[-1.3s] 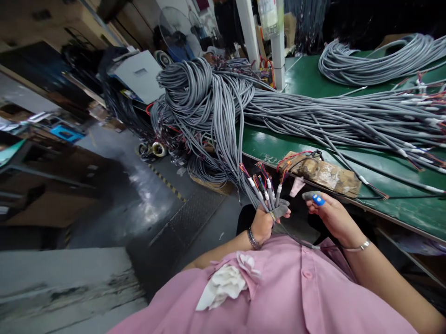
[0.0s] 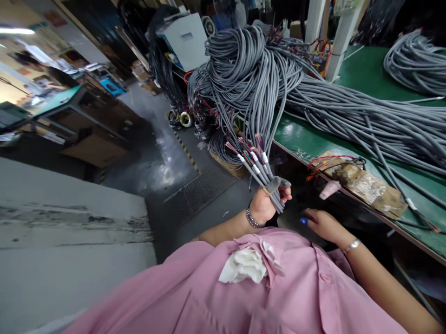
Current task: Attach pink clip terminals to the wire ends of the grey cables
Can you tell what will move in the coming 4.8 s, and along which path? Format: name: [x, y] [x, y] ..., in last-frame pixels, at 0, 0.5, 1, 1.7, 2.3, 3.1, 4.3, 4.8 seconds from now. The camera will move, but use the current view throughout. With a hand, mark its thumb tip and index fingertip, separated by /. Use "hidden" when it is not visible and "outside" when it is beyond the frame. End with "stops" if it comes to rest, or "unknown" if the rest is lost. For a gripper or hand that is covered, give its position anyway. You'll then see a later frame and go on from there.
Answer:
bunch of grey cables with white-sleeved wire ends: [263, 176] [301, 190] [305, 198] [250, 178] [301, 198] [305, 205] [294, 195] [292, 194]
left hand: [278, 178]/[287, 186] [310, 210]/[306, 209] [313, 228]/[315, 209] [265, 185]/[266, 197] [317, 209]/[313, 213] [322, 220]/[313, 228] [312, 209]/[305, 219] [307, 206]/[303, 215]
right hand: [302, 222]/[302, 221] [295, 213]/[299, 210] [318, 201]/[321, 208] [319, 221]/[315, 220] [322, 214]/[318, 211] [323, 211]/[322, 211] [317, 209]/[316, 212] [323, 209]/[320, 214]

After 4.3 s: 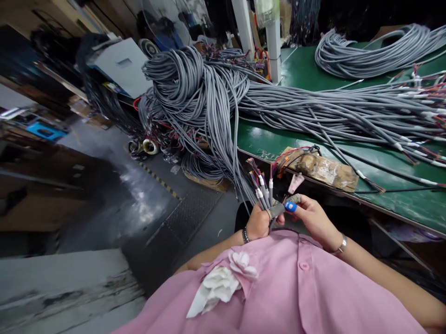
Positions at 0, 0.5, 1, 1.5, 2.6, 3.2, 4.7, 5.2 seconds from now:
bunch of grey cables with white-sleeved wire ends: [265, 198] [264, 197] [265, 197] [262, 195] [268, 186] [268, 186] [266, 188] [270, 188]
left hand: [283, 205]/[280, 217] [279, 204]/[279, 214] [282, 206]/[280, 217] [278, 202]/[277, 212] [285, 199]/[281, 204] [284, 198]/[282, 204] [282, 203]/[280, 207] [287, 200]/[284, 204]
right hand: [287, 205]/[288, 207] [292, 203]/[292, 208] [286, 205]/[289, 209] [289, 207]/[291, 211] [300, 177]/[294, 186] [299, 178]/[294, 188] [301, 177]/[293, 183] [307, 174]/[290, 182]

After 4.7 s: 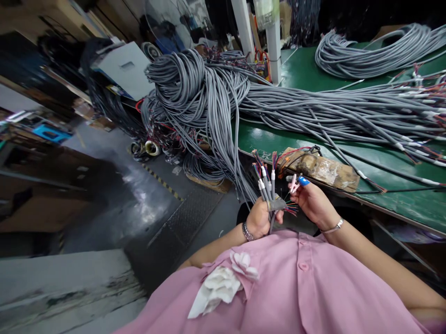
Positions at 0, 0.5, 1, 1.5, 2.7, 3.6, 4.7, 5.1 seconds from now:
bunch of grey cables with white-sleeved wire ends: [267, 188] [271, 189] [271, 189] [271, 185] [274, 187] [275, 203] [267, 199] [266, 199]
left hand: [283, 203]/[280, 208] [288, 201]/[285, 205] [287, 201]/[285, 205] [281, 201]/[280, 206] [285, 203]/[283, 206] [292, 215]/[290, 228] [285, 206]/[285, 218] [284, 205]/[285, 218]
right hand: [302, 178]/[294, 183] [307, 174]/[291, 183] [308, 173]/[294, 182] [304, 178]/[295, 183] [311, 178]/[295, 187] [295, 204]/[292, 211] [287, 202]/[288, 206] [287, 203]/[291, 207]

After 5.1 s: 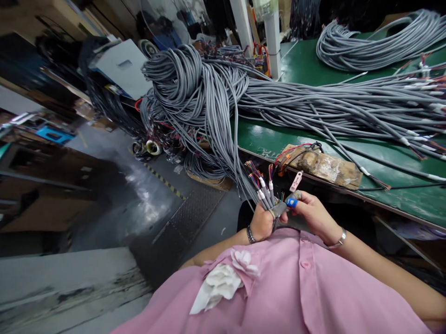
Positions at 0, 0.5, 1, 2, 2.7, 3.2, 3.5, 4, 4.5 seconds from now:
bunch of grey cables with white-sleeved wire ends: [267, 198] [268, 198] [268, 187] [269, 192] [271, 188] [268, 192] [266, 190] [270, 191] [273, 199]
left hand: [284, 203]/[286, 217] [286, 206]/[285, 220] [287, 201]/[285, 208] [288, 203]/[286, 215] [289, 198]/[289, 210] [286, 201]/[289, 212] [286, 198]/[288, 213] [289, 198]/[289, 211] [290, 206]/[289, 221]
right hand: [288, 201]/[292, 205] [295, 194]/[300, 198] [300, 179]/[296, 188] [310, 174]/[295, 182] [308, 173]/[288, 177] [312, 172]/[295, 182] [306, 175]/[295, 181] [306, 174]/[295, 180] [294, 200]/[294, 202]

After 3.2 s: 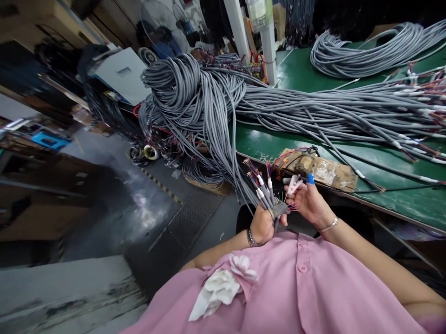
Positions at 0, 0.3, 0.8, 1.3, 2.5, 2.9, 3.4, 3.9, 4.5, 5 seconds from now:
left hand: [284, 205]/[287, 215] [283, 202]/[286, 216] [286, 201]/[287, 215] [287, 210]/[287, 225] [282, 209]/[285, 220] [281, 206]/[285, 215] [281, 205]/[284, 213] stops
right hand: [308, 175]/[292, 185] [303, 178]/[292, 185] [303, 177]/[292, 183] [291, 203]/[291, 205] [287, 203]/[287, 209] [284, 203]/[288, 208] [284, 203]/[288, 207] [281, 203]/[284, 207] [283, 205]/[288, 207] [290, 198]/[295, 202]

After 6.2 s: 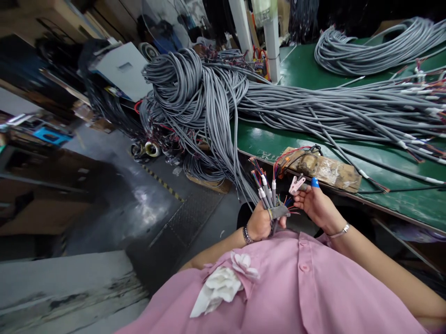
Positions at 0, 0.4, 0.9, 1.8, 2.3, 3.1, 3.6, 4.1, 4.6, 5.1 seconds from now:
left hand: [287, 208]/[288, 216] [290, 200]/[291, 210] [290, 203]/[291, 212] [291, 200]/[293, 213] [291, 203]/[292, 215] [289, 199]/[291, 210] [288, 200]/[291, 211] [284, 203]/[288, 212] [285, 205]/[287, 218] [288, 208]/[288, 220]
right hand: [309, 179]/[296, 189] [307, 175]/[290, 185] [313, 175]/[296, 186] [303, 178]/[295, 185] [308, 177]/[296, 184] [305, 178]/[294, 184] [308, 178]/[296, 182] [298, 192]/[291, 197] [286, 203]/[287, 204] [288, 199]/[290, 203]

